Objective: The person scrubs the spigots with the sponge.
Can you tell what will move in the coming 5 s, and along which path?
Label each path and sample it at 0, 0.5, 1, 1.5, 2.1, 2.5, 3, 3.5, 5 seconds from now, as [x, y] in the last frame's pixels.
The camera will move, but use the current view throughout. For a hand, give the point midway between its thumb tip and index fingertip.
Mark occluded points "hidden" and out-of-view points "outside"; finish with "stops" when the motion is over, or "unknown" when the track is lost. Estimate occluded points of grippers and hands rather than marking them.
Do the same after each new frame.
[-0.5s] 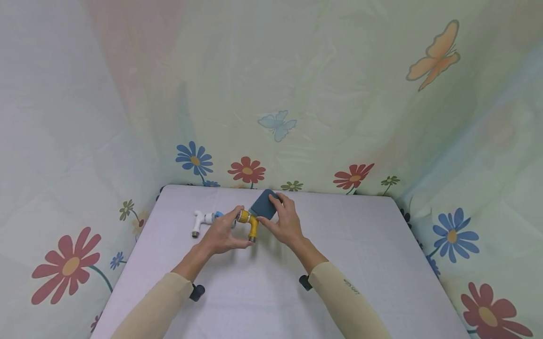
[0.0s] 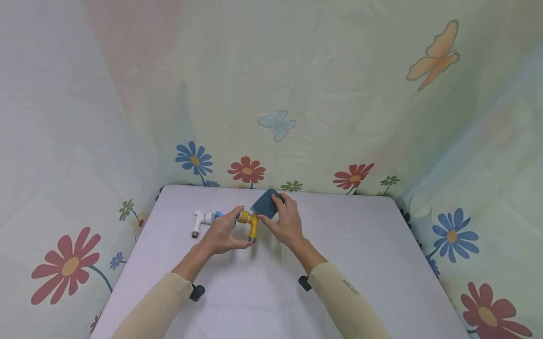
dark blue sponge: [266, 203] [269, 204] [270, 206] [268, 206] [267, 209] [266, 210] [266, 210] [266, 211] [266, 219]
yellow spigot: [251, 222] [251, 223] [243, 230] [240, 240] [235, 247] [232, 249] [229, 251] stops
left hand: [262, 226] [260, 227] [252, 233] [248, 243] [243, 251] [240, 252] [236, 255] [234, 256] [229, 226]
right hand: [278, 206] [280, 206] [282, 206] [282, 207] [280, 209] [279, 209] [279, 210] [278, 212] [277, 222]

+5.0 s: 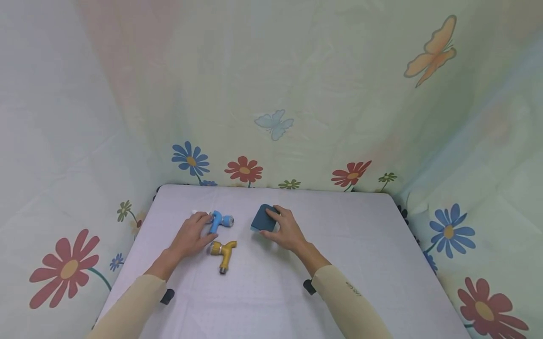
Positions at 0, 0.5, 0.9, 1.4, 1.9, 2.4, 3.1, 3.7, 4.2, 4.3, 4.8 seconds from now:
light blue spigot: [219, 220] [219, 220] [219, 220] [219, 220] [219, 220] [219, 222] [223, 221] [224, 220] [228, 218] [230, 218] [237, 218]
left hand: [227, 225] [226, 223] [225, 224] [226, 225] [228, 225] [229, 225] [234, 224] [234, 225] [239, 219] [241, 220] [246, 220]

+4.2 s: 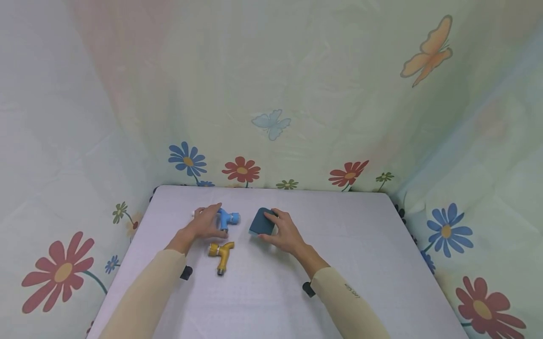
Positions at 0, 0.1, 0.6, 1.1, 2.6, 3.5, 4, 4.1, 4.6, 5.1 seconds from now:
dark blue sponge: [262, 222] [262, 222] [262, 222] [263, 218] [256, 217] [255, 214] stops
light blue spigot: [226, 218] [227, 218] [234, 219] [239, 216] [243, 224] stops
left hand: [237, 219] [238, 220] [243, 220] [249, 218] [257, 222] stops
right hand: [273, 225] [273, 225] [273, 225] [273, 221] [265, 221] [264, 217] [264, 215] stops

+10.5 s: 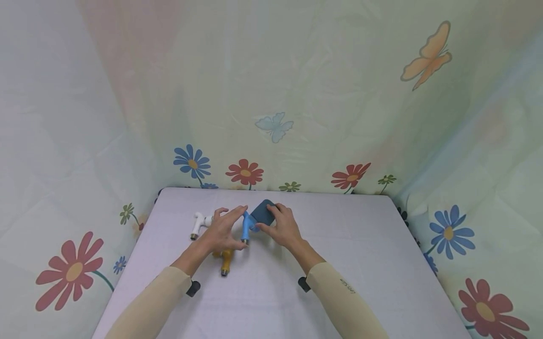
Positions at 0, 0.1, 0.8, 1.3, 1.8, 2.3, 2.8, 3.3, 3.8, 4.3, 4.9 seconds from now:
light blue spigot: [248, 224] [248, 224] [249, 224] [249, 224] [245, 214] [245, 211] [243, 215] stops
left hand: [260, 225] [261, 225] [261, 226] [260, 226] [256, 217] [257, 213] [257, 221] [258, 222] [262, 221] stops

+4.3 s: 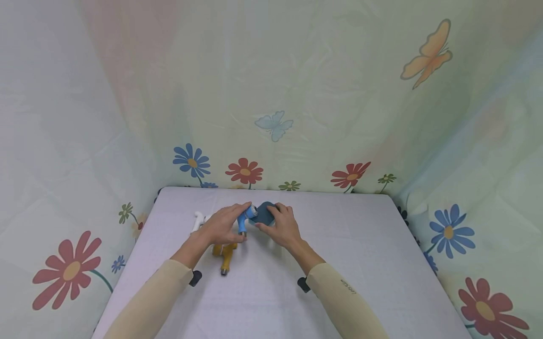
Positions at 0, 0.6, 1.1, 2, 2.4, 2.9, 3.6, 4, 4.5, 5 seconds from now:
dark blue sponge: [265, 213] [261, 213] [259, 213] [265, 208] [266, 206] [266, 206] [258, 208] [258, 208] [258, 209] [253, 211]
left hand: [262, 221] [262, 220] [262, 220] [257, 218] stops

